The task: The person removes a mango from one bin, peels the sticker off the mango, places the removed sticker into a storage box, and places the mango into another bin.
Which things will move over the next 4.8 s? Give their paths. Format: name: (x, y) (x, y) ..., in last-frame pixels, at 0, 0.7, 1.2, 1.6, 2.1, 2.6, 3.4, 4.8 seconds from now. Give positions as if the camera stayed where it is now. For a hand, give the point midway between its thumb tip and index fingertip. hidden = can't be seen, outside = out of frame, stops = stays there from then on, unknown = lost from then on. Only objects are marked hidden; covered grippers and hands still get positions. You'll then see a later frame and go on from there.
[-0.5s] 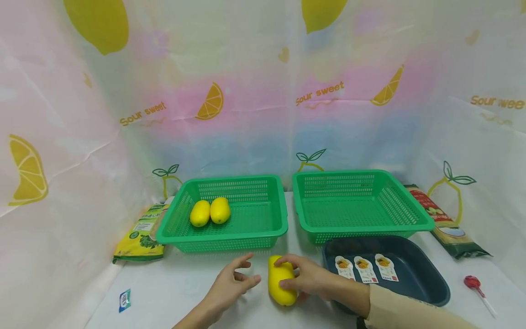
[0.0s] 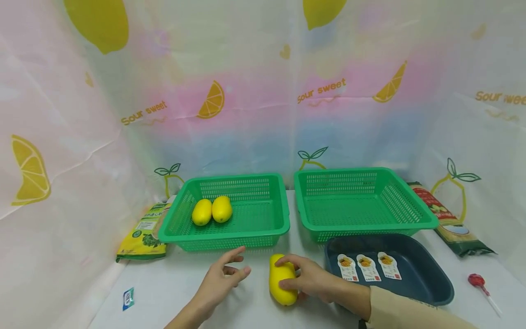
yellow mango: (284, 280) (282, 280) (282, 280) (282, 280) (282, 280) (282, 280) (286, 275) (273, 201)
left hand: (243, 258) (174, 232) (172, 229) (177, 226) stops
right hand: (273, 277) (273, 277) (271, 278) (271, 277) (271, 278) (273, 277) (280, 270) (268, 194)

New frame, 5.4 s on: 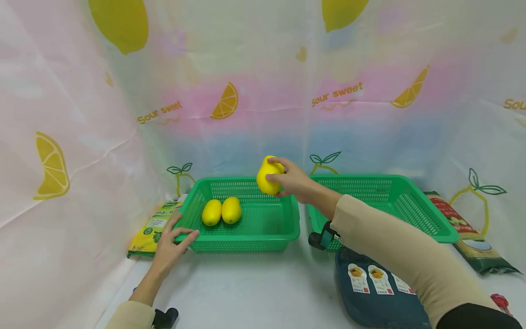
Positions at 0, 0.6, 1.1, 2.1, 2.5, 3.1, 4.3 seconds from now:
yellow mango: (270, 175) (260, 175) (252, 174) (253, 184) (253, 192) (254, 198) (249, 211)
right hand: (263, 168) (252, 167) (245, 167) (246, 178) (246, 185) (247, 191) (248, 191)

